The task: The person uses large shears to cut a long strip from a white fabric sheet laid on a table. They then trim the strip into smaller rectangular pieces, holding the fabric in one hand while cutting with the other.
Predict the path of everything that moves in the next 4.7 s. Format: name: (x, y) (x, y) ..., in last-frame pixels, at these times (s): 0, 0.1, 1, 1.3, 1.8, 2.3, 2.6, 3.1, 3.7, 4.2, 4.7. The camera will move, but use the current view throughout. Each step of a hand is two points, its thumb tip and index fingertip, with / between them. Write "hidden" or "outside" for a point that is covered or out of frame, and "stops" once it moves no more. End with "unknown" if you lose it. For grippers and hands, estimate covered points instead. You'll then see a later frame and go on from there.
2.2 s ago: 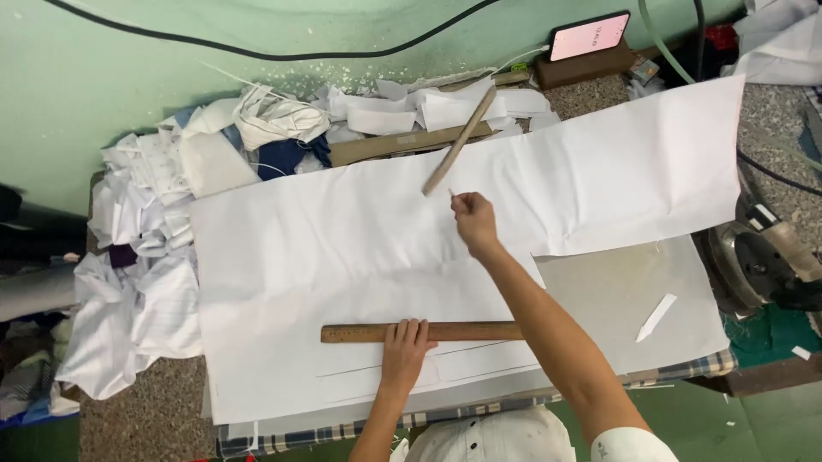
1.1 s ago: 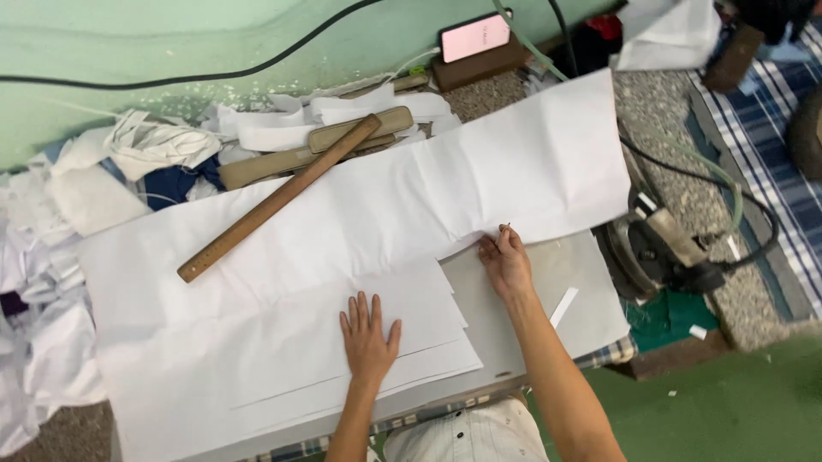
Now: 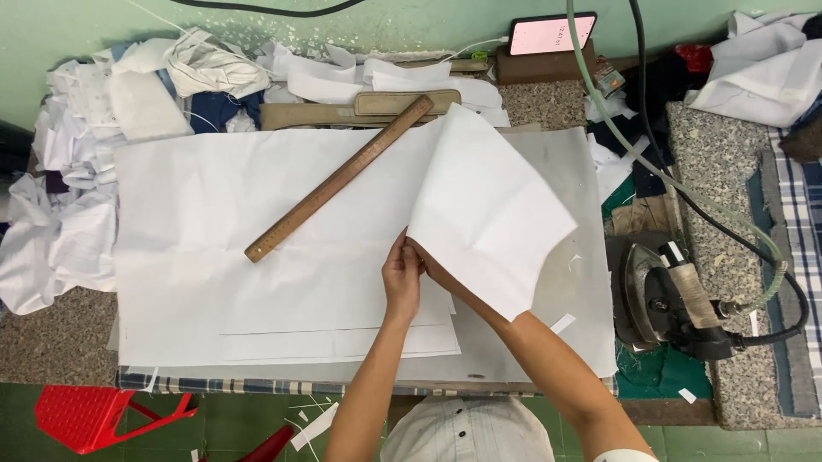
wooden ruler: (340, 178) (340, 178) (364, 195) stops
large dark shears: hidden hidden hidden hidden (513, 318) (386, 328) (476, 305) (533, 303) (504, 336) (485, 337) (483, 335)
large white fabric sheet: (347, 237) (348, 237) (353, 229) (396, 226) stops
left hand: (408, 246)/(407, 225) (408, 248)/(405, 232) (365, 170)/(374, 175) (348, 193)/(339, 183) (248, 297)/(221, 278) (240, 301)/(214, 285) (272, 307)/(229, 296) (533, 356)/(501, 322) (406, 352)/(370, 356) stops
right hand: (433, 250)/(417, 233) (440, 252)/(427, 236) (540, 218)/(550, 194) (528, 248)/(539, 228) (487, 360)/(522, 344) (394, 360)/(405, 321) (474, 348)/(469, 330) (568, 335)/(560, 326) (532, 348)/(543, 352) (512, 357)/(520, 352) (510, 354)/(521, 351)

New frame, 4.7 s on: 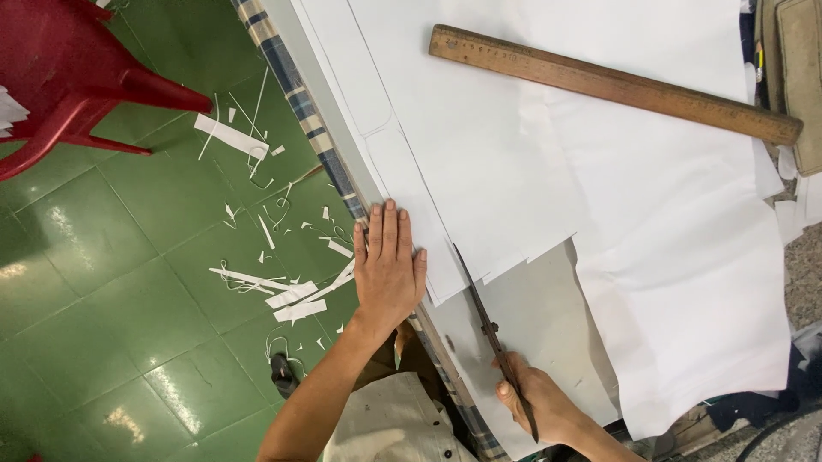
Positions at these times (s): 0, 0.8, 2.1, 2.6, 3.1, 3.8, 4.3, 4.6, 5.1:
large dark shears: (489, 329) (492, 330) (482, 303) (470, 275) (468, 270) (454, 239) (453, 238) (455, 239) (439, 212)
left hand: (425, 248)/(405, 209) (425, 249)/(405, 210) (416, 208)/(403, 167) (416, 210)/(399, 167) (416, 209)/(400, 167) (402, 200)/(391, 159) (386, 142)/(375, 99) (387, 146)/(373, 100) (381, 143)/(366, 97)
right hand: (500, 384)/(490, 374) (500, 379)/(501, 381) (489, 350)/(491, 355) (479, 322)/(476, 324) (475, 315)/(475, 321) (459, 287)/(460, 294) (457, 283)/(459, 293) (460, 285)/(463, 295) (438, 256)/(447, 273)

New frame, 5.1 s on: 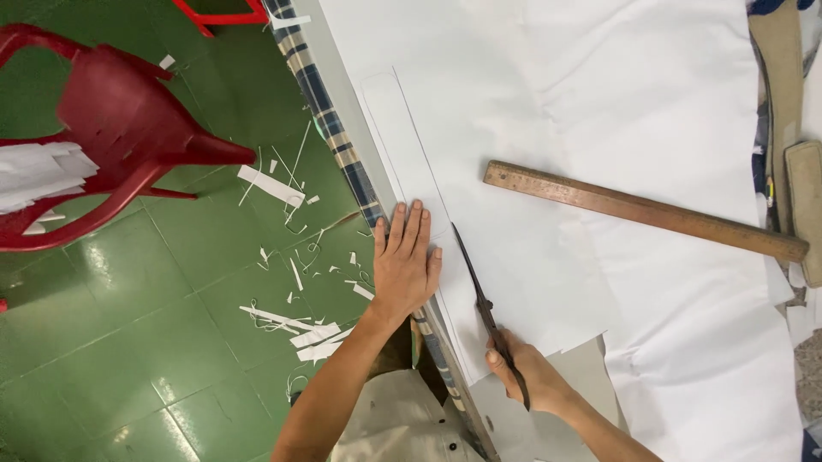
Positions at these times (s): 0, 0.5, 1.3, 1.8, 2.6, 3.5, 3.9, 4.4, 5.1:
large dark shears: (484, 305) (485, 307) (478, 285) (471, 271) (464, 251) (462, 248) (459, 233) (446, 206) (449, 212)
left hand: (438, 248)/(428, 210) (430, 209)/(421, 171) (428, 210)/(418, 171) (427, 209)/(416, 171) (425, 210)/(415, 171) (404, 140)/(402, 104) (402, 138)/(391, 100) stops
right hand: (486, 350)/(490, 359) (491, 353)/(490, 358) (484, 328)/(481, 336) (476, 312)/(474, 322) (468, 290)/(468, 302) (465, 286)/(468, 299) (463, 268)/(463, 286) (447, 241)/(449, 258) (450, 245)/(452, 263)

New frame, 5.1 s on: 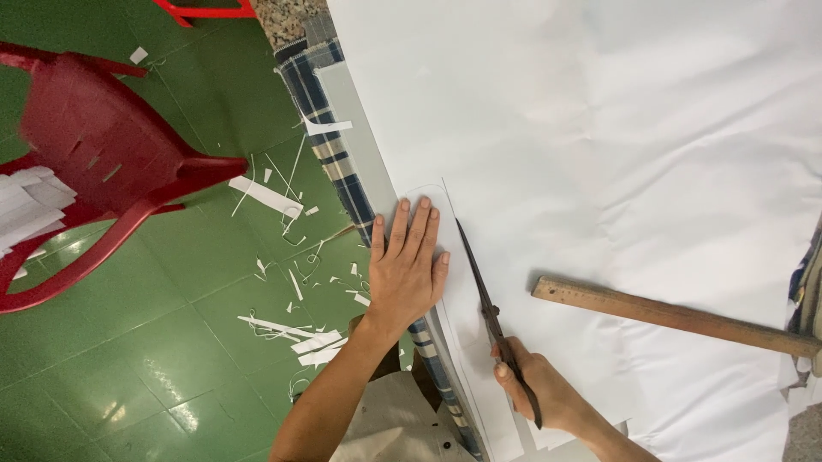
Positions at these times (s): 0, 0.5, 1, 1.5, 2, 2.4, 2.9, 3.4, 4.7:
large dark shears: (489, 312) (474, 274) (476, 271) (495, 301) (497, 244) (342, 259) (329, 215) (335, 217) (645, 351)
large white fabric sheet: (604, 257) (604, 257) (604, 257) (604, 257) (604, 257) (604, 257) (604, 257) (604, 257) (628, 232)
left hand: (447, 252)/(437, 208) (446, 254)/(433, 208) (444, 253)/(430, 207) (448, 255)/(432, 210) (443, 178)/(444, 164) (414, 122)/(426, 116) (409, 120)/(425, 117) (408, 121)/(426, 117) (570, 230)/(588, 182)
right hand: (495, 361)/(491, 364) (479, 328)/(476, 326) (483, 321)/(475, 326) (497, 352)/(509, 367) (468, 284)/(464, 299) (284, 281)/(270, 301) (275, 223)/(250, 234) (282, 218)/(253, 227) (607, 371)/(642, 380)

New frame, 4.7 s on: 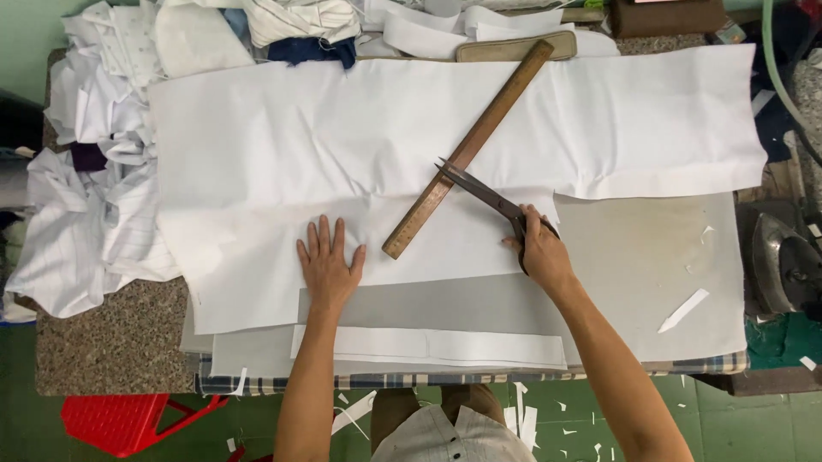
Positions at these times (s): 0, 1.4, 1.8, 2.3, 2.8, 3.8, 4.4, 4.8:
large dark shears: (498, 203) (547, 320) (547, 346) (488, 439) (455, 387) (574, 384) (628, 288) (623, 310)
white fabric strip: (428, 346) (477, 313) (442, 331) (448, 333) (448, 333) (510, 320) (421, 324) (497, 326)
left hand: (363, 247)/(341, 222) (480, 342)/(467, 312) (452, 369)/(437, 324) (434, 364)/(423, 329) (433, 368)/(419, 330) (490, 340)/(481, 309) (453, 336)/(459, 339) (524, 344)/(493, 345)
right hand: (505, 238)/(526, 211) (571, 353)/(577, 314) (541, 393)/(553, 367) outside (457, 441)/(455, 444) (552, 438)/(557, 426) (649, 337)/(644, 324) (660, 351)/(655, 340)

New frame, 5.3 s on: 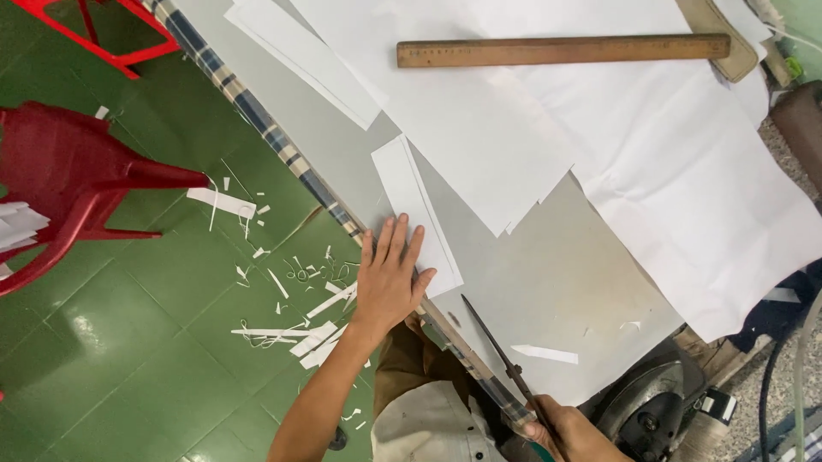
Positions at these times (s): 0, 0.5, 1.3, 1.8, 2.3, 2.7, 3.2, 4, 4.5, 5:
large dark shears: (514, 371) (484, 339) (479, 335) (480, 335) (482, 337) (471, 310) (480, 333) (478, 320) (468, 299) (468, 299)
white fabric strip: (417, 216) (416, 216) (416, 216) (416, 216) (416, 216) (416, 216) (425, 243) stops
left hand: (436, 269)/(421, 226) (427, 264)/(419, 229) (428, 265)/(420, 230) (428, 264)/(421, 230) (428, 263)/(420, 230) (429, 265)/(418, 230) (426, 243)/(415, 203) (426, 243)/(415, 202) (413, 223)/(407, 187) (414, 222)/(407, 186)
right hand: (523, 419)/(522, 422) (493, 390)/(487, 385) (485, 386)/(480, 380) (485, 383)/(483, 385) (485, 383)/(487, 387) (475, 356)/(474, 358) (486, 382)/(484, 376) (481, 364)/(479, 366) (466, 345)/(467, 349) (464, 340)/(467, 350)

